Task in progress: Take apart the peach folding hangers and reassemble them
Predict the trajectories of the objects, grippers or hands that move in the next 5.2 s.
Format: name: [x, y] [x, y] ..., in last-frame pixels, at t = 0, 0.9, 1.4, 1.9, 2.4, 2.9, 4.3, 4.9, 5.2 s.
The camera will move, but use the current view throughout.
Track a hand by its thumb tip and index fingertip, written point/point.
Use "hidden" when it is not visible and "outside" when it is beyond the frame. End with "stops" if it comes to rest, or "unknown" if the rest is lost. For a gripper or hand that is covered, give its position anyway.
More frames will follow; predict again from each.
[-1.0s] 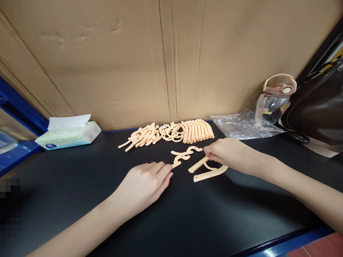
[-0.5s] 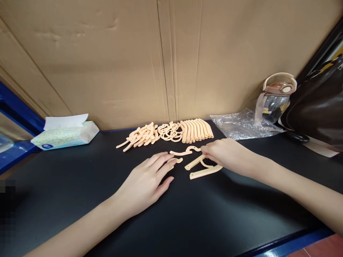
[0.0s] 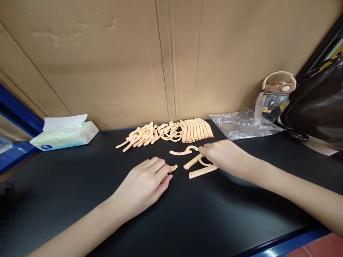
peach folding hanger body with hook: [205, 164] [201, 166] [203, 167] [203, 167] [203, 167] [202, 167] [198, 166] [196, 159] [195, 158]
peach notched hanger arm extension: [165, 171] [165, 179] [166, 179] [165, 181] [165, 184] [164, 182] [168, 182] [167, 185] [167, 185]
left hand: [170, 174]/[171, 174] [173, 181]/[175, 175] [172, 177]/[176, 177] [161, 174]/[176, 174] [176, 184]/[176, 180] [172, 180]/[171, 179] [175, 184]/[176, 182] [177, 185]/[167, 190] [179, 186]/[167, 189]
right hand: [212, 152]/[207, 157] [205, 155]/[199, 154] [206, 155]/[199, 154] [206, 155]/[199, 155] [205, 155]/[199, 154] [205, 156]/[199, 156] [190, 181]/[196, 180] [184, 183]/[189, 183] [184, 182]/[188, 182]

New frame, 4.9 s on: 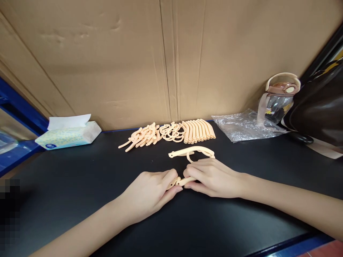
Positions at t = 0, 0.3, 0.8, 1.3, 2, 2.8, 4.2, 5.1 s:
peach folding hanger body with hook: [198, 160] [198, 159] [199, 161] [199, 162] [199, 162] [199, 160] [198, 162] [198, 168]
right hand: [187, 184]/[191, 184] [187, 183]/[191, 183] [188, 184]/[192, 183] [187, 184]/[194, 183] [187, 185]/[194, 184] [186, 183]/[193, 183] [185, 186]/[193, 185] [189, 157]/[191, 160]

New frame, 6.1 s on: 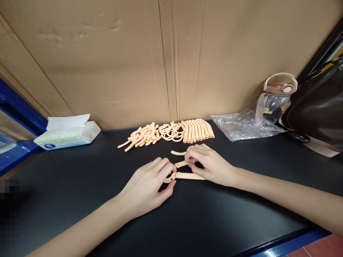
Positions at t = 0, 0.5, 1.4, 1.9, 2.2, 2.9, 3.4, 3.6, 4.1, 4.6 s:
peach notched hanger arm extension: [187, 151] [187, 151] [185, 152] [178, 155] [179, 155] [181, 153] [174, 156] [171, 157] [168, 159] [169, 160]
left hand: [172, 179]/[173, 179] [172, 178]/[175, 176] [177, 181]/[181, 173] [177, 180]/[181, 172] [177, 182]/[177, 173] [172, 169]/[176, 168] [168, 164]/[170, 160] [166, 163]/[169, 158] [168, 167]/[167, 167] [166, 164]/[169, 162]
right hand: [190, 162]/[191, 166] [187, 161]/[189, 162] [188, 154]/[190, 156] [186, 163]/[181, 162] [187, 162]/[182, 164] [188, 158]/[186, 162] [188, 159]/[184, 163] stops

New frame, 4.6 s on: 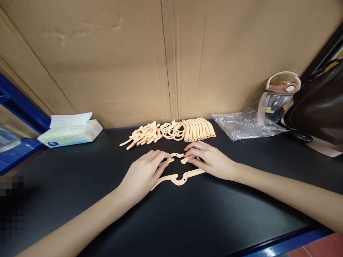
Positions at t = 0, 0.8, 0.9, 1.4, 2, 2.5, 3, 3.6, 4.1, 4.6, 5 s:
peach notched hanger arm extension: [170, 158] [165, 162] [162, 162] [162, 166] [168, 171] [165, 164] [166, 164] [168, 163] [166, 167] [162, 167] [153, 160]
left hand: [167, 162]/[170, 160] [163, 158]/[165, 162] [169, 161]/[166, 164] [174, 168]/[168, 167] [174, 171]/[176, 171] [169, 160]/[170, 165] [167, 160]/[171, 160] [167, 164]/[176, 162] [171, 168]/[180, 162] [173, 167]/[176, 166] [163, 158]/[165, 158]

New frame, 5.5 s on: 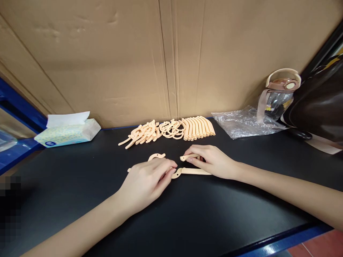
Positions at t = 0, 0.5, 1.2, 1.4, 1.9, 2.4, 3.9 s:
peach folding hanger body with hook: [199, 165] [199, 164] [209, 176] [209, 176] [202, 173] [199, 170] [199, 171]
peach notched hanger arm extension: [171, 176] [170, 171] [179, 184] [179, 187] [170, 181] [177, 169] [187, 182]
left hand: [171, 170]/[174, 169] [168, 167]/[169, 166] [186, 207]/[187, 184] [188, 215]/[186, 186] [185, 201]/[177, 183] [185, 193]/[174, 187] [183, 191]/[185, 184]
right hand: [187, 159]/[185, 160] [185, 160]/[189, 160] [186, 154]/[194, 158] [185, 158]/[189, 152] [185, 161]/[184, 142] [186, 155]/[187, 138] [185, 159]/[183, 151]

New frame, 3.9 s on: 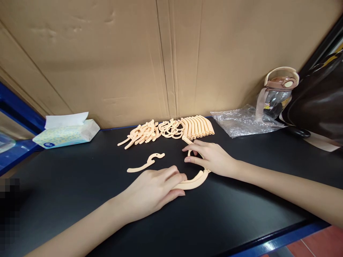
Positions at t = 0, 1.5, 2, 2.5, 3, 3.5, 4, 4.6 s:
peach folding hanger body with hook: [198, 170] [193, 172] [181, 174] [173, 176] [169, 167] [168, 166] [168, 167] [171, 161]
peach notched hanger arm extension: [187, 181] [180, 163] [174, 158] [172, 156] [170, 153] stops
peach notched hanger arm extension: [150, 161] [150, 161] [150, 161] [150, 161] [151, 157] [147, 154] [165, 160] [177, 169]
left hand: [183, 190]/[184, 184] [179, 181]/[186, 167] [179, 178]/[179, 167] [178, 176]/[176, 163] [151, 160]/[162, 149] [152, 152]/[153, 152] [161, 157]/[161, 151] [178, 176]/[183, 173]
right hand: [185, 159]/[183, 151] [192, 156]/[183, 158] [190, 158]/[189, 163] [188, 196]/[185, 188] [185, 177]/[182, 172] [186, 172]/[182, 170] [184, 177]/[176, 162] [188, 169]/[179, 163]

